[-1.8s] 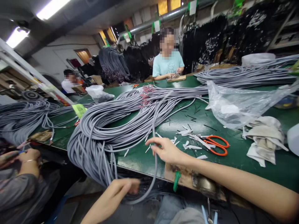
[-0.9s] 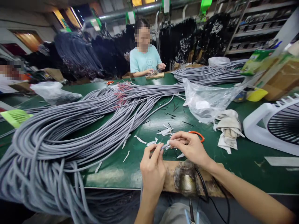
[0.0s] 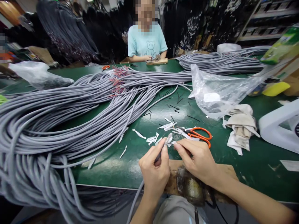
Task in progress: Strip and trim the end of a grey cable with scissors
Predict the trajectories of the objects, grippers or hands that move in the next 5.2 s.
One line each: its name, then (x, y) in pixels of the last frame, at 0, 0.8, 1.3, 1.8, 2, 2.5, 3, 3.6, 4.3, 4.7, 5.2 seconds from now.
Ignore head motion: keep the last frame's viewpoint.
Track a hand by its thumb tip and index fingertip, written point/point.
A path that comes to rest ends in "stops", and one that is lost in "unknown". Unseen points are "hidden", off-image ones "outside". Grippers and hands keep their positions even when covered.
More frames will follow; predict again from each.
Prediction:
left hand: (166, 148)/(167, 139) (170, 152)/(172, 145) (166, 151)/(166, 146) (169, 154)/(172, 149) (167, 151)/(170, 148) (165, 152)/(168, 148) (166, 150)/(168, 151) (168, 152)/(170, 160) (173, 150)/(173, 150) (168, 144)/(170, 152) (164, 148)/(162, 149)
right hand: (176, 146)/(175, 152) (179, 152)/(175, 157) (179, 148)/(179, 150) (175, 148)/(177, 156) (177, 167)/(179, 176) (170, 149)/(172, 154) (184, 144)/(177, 148) (170, 152)/(174, 151) (174, 147)/(177, 133) (172, 173)/(172, 165) (178, 148)/(174, 148)

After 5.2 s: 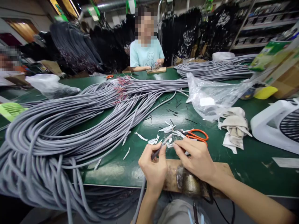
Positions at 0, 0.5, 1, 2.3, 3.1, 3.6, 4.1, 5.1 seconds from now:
grey cable: (156, 154) (157, 154) (160, 155) (159, 152) (165, 162) (165, 157) (162, 155) (171, 158)
left hand: (164, 147)/(162, 148) (164, 149)/(162, 149) (169, 149)/(168, 150) (159, 140)/(166, 138) (175, 157)/(181, 155) (170, 152)/(175, 147) (167, 151)/(171, 145) (175, 152)/(178, 151)
right hand: (176, 146)/(173, 147) (174, 148)/(173, 150) (179, 131)/(179, 140) (170, 147)/(173, 152) (175, 145)/(181, 153) (174, 148)/(185, 157) (181, 143)/(178, 146) (192, 126)/(196, 141)

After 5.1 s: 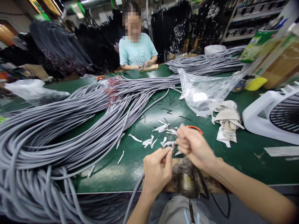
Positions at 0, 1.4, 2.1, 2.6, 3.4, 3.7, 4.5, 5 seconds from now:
grey cable: (164, 159) (158, 158) (149, 158) (140, 167) (148, 162) (153, 155) (144, 157) (144, 158)
orange-handled scissors: (191, 129) (191, 129) (191, 129) (177, 134) (175, 145) (159, 150) (157, 147) (156, 148)
left hand: (169, 152)/(172, 150) (165, 153)/(170, 151) (156, 149)/(153, 142) (148, 155)/(153, 160) (154, 154)/(153, 141) (160, 151)/(158, 138) (151, 146)/(152, 146) (151, 152)/(150, 149)
right hand: (183, 125)/(187, 140) (168, 145)/(169, 149) (175, 144)/(177, 146) (181, 135)/(182, 134) (167, 149)/(180, 147) (157, 147)/(166, 145) (158, 148)/(167, 145) (158, 149)/(164, 149)

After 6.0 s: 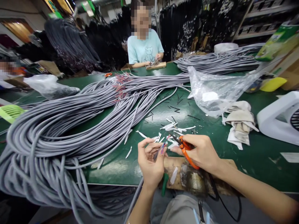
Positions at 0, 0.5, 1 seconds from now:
grey cable: (156, 156) (162, 170) outside
orange-handled scissors: (183, 146) (188, 149) (192, 138)
left hand: (166, 148)/(154, 142) (170, 167)/(168, 164) (139, 215)/(140, 204)
right hand: (171, 149)/(186, 152) (175, 156)/(184, 153) (197, 139)/(199, 140)

